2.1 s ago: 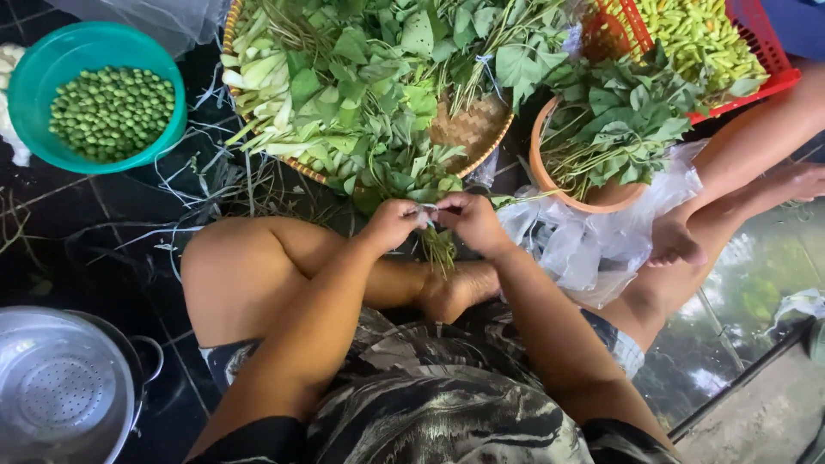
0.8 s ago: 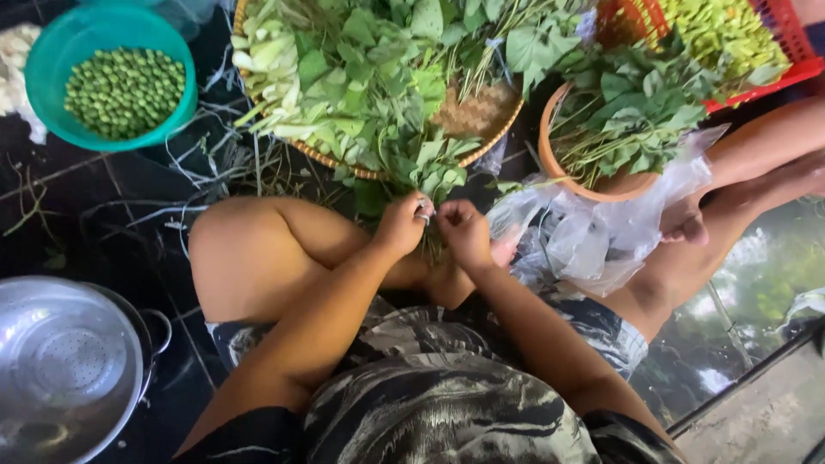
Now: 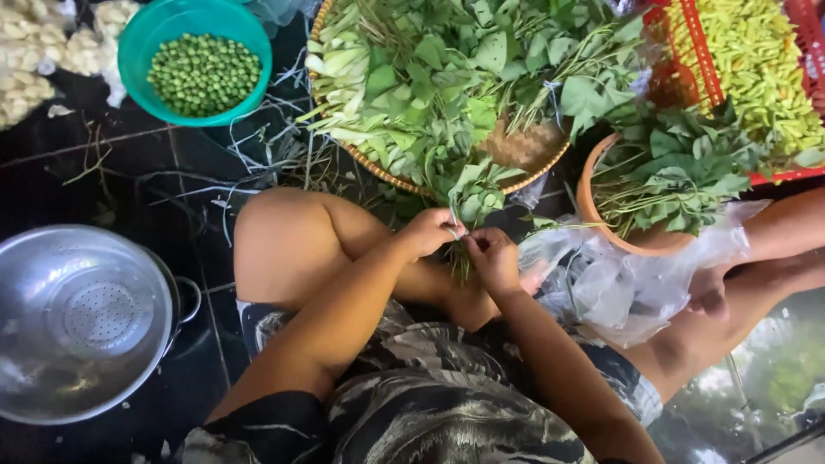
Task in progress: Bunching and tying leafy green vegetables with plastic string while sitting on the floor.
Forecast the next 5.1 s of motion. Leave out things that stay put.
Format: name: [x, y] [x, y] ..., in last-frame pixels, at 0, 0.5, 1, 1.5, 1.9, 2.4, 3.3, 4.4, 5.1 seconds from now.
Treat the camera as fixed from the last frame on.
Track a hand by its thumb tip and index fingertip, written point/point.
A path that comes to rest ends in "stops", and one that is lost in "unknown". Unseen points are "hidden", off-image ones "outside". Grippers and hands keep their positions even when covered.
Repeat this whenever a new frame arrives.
pale blue plastic string: [455, 227] [461, 229] [464, 232] [459, 236] [477, 240] [478, 241] [467, 236] [470, 255] [477, 242]
left hand: [461, 226]/[459, 223] [464, 232]/[461, 226] [466, 237]/[463, 235] [462, 243]/[459, 237] [460, 245]/[456, 240] [477, 231]/[477, 233] [473, 237]/[471, 242] [479, 260]/[477, 248] [480, 230]/[477, 224]
right hand: [469, 235]/[475, 234] [470, 235]/[476, 235] [472, 247]/[478, 243] [487, 245]/[488, 241] [528, 234]/[525, 233] [530, 255]/[530, 256] [466, 247]/[473, 239] [481, 245]/[477, 245] [482, 243]/[483, 242]

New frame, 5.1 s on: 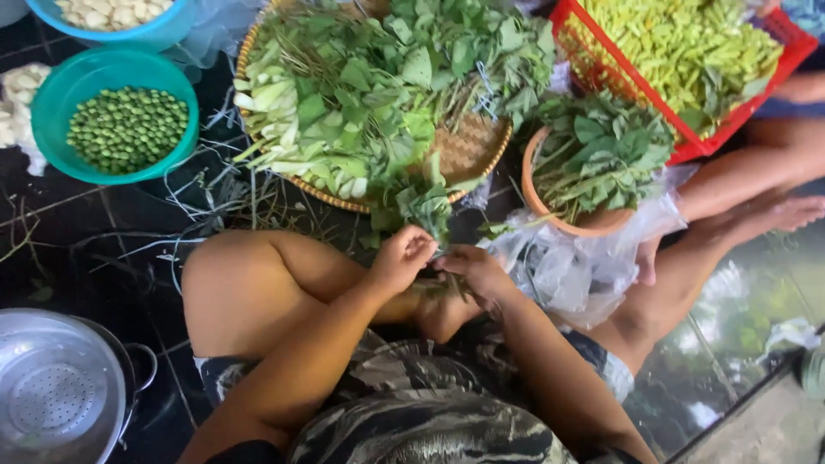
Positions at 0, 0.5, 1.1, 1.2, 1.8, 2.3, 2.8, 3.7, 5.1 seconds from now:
bunch of leafy greens: [419, 217] [542, 57] hidden hidden hidden hidden [484, 49] [484, 49] hidden
pale blue plastic string: [436, 256] hidden hidden hidden hidden hidden [483, 33] [483, 33] hidden
bunch of leafy greens: hidden hidden hidden hidden hidden hidden hidden [601, 161] [460, 222]
single leafy stem: [503, 228] [503, 228] [500, 239] [501, 239] [506, 236] [515, 205] hidden hidden hidden
left hand: [431, 246]/[429, 240] [391, 215]/[385, 206] [394, 233]/[395, 233] [393, 233]/[394, 235] [396, 233]/[389, 231] [454, 281]/[464, 244] [393, 270]/[389, 250] [398, 263]/[389, 245] [451, 239]/[444, 220]
right hand: [433, 258]/[436, 257] [561, 47]/[556, 40] [506, 230]/[505, 221] [471, 238]/[476, 231] [511, 246]/[520, 253] [487, 292]/[464, 282] [561, 212]/[555, 214] [603, 197]/[594, 200] [475, 243]/[476, 241]

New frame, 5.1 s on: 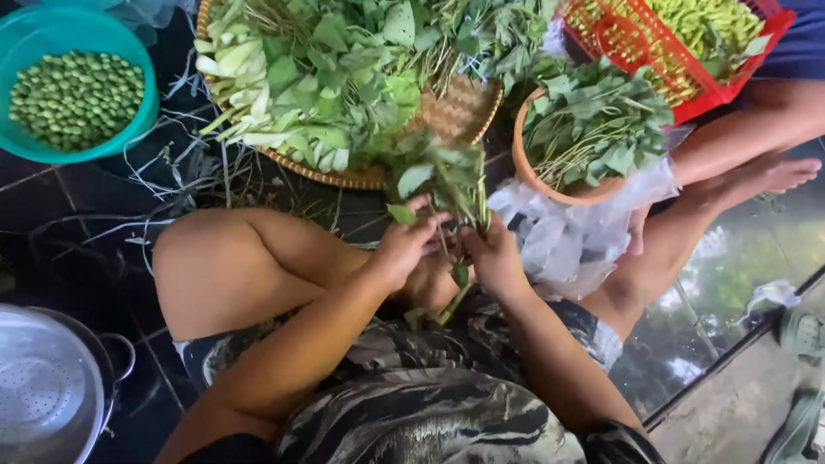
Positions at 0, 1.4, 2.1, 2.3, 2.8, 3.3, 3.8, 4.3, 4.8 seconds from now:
bunch of leafy greens: [445, 200] [401, 192] [448, 131] [433, 171] [483, 125] [554, 131] [561, 75] [288, 213] [256, 228]
pale blue plastic string: hidden hidden hidden hidden [426, 228] [431, 237] [352, 196] [239, 279] [291, 229]
left hand: [436, 219]/[428, 198] [418, 230]/[422, 232] [434, 212]/[419, 209] [416, 253]/[407, 260] [399, 219]/[404, 227] [411, 230]/[393, 221] [365, 199]/[305, 164] [301, 281]/[263, 259] [295, 256]/[289, 240]
right hand: [460, 222]/[461, 220] [429, 208]/[429, 210] [447, 195]/[466, 157] [426, 221]/[442, 191] [484, 190]/[507, 162] [537, 197]/[565, 166] [525, 156]/[565, 111] [324, 272]/[306, 241] [328, 248]/[315, 240]

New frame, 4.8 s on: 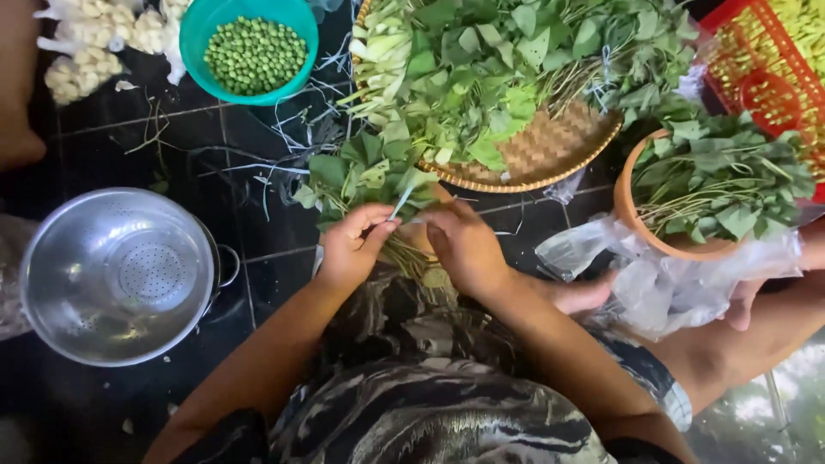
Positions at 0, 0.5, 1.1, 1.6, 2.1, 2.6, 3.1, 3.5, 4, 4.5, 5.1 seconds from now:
pale blue plastic string: [401, 204] [411, 231] [395, 191] [408, 230] [392, 236] [382, 234] [407, 207] [379, 208] [391, 211] [400, 233] [400, 241]
left hand: [396, 228]/[396, 212] [409, 239]/[408, 238] [395, 229]/[396, 225] [393, 232]/[398, 233] [378, 231]/[379, 245] [391, 232]/[396, 228] [401, 232]/[390, 206] [396, 230]/[396, 231] [390, 242]/[383, 206] [387, 234]/[395, 229] [392, 242]/[389, 246]
right hand: [426, 230]/[418, 219] [414, 227]/[416, 225] [389, 223]/[392, 216] [417, 227]/[411, 232] [413, 224]/[410, 221] [410, 226]/[407, 223] [424, 228]/[422, 219] [399, 232]/[399, 203] [400, 227]/[397, 222] [406, 237]/[400, 238] [414, 231]/[412, 230]

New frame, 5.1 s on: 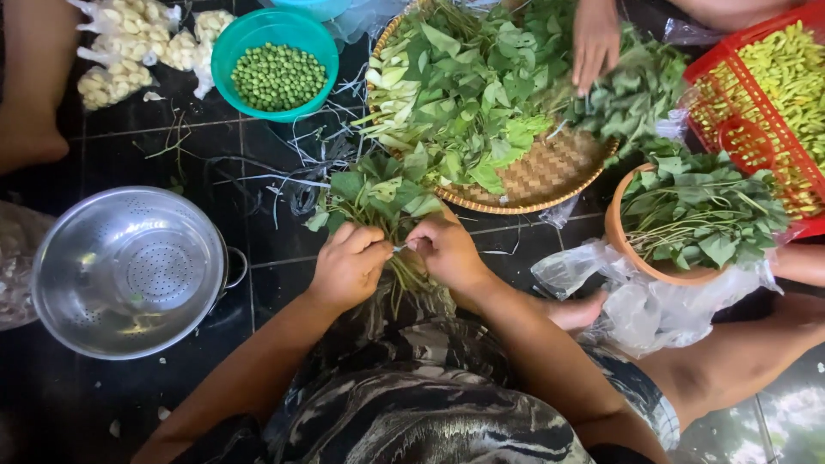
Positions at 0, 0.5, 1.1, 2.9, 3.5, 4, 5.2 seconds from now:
bunch of leafy greens: [383, 209] [386, 208] [555, 178] [641, 42] stops
pale blue plastic string: [398, 249] [392, 244] [552, 187] hidden [600, 45] stops
bunch of leafy greens: hidden hidden hidden hidden [674, 214] [746, 239] [700, 185]
pale blue plastic string: hidden hidden hidden hidden [440, 233] [463, 210] [463, 210]
left hand: [392, 246]/[389, 251] [384, 247]/[380, 247] [412, 239]/[409, 219] [316, 128]/[308, 132] [363, 266]/[365, 255] [339, 230]/[336, 194] [345, 239]/[339, 204]
right hand: [412, 241]/[409, 240] [410, 246]/[407, 248] [543, 207]/[537, 210] [530, 248]/[535, 234] [635, 224]/[649, 241] [732, 234]/[734, 243] [660, 209]/[662, 209]

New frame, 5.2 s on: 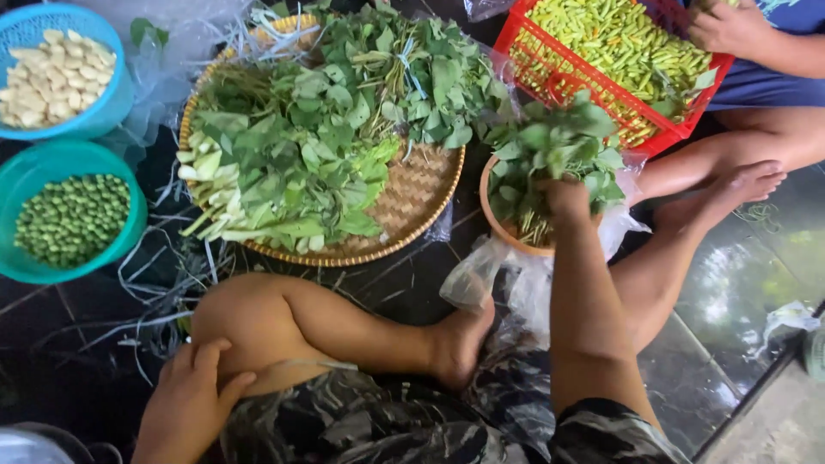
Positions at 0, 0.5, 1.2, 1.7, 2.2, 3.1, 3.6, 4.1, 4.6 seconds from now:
bunch of leafy greens: [561, 148] [559, 160] [557, 161] [555, 160] [555, 156] [253, 288] [257, 293] [256, 304] [262, 302]
pale blue plastic string: [309, 363] [309, 363] [309, 363] [309, 363] [309, 363] [206, 409] [204, 410] [184, 454] [218, 365]
left hand: [246, 382]/[221, 348] [253, 377]/[230, 344] [257, 366]/[235, 333] [261, 366]/[238, 334] [259, 370]/[236, 338] [245, 374]/[231, 376] [241, 368]/[248, 389] [263, 389]/[257, 401] [284, 327]/[280, 324]
right hand: [539, 183]/[542, 181] [525, 191]/[540, 192] [526, 210]/[530, 209] [521, 199]/[531, 201] [535, 193]/[537, 201] [289, 346]/[290, 342] [292, 341]/[294, 312] [287, 343]/[297, 323] [288, 379]/[295, 353]

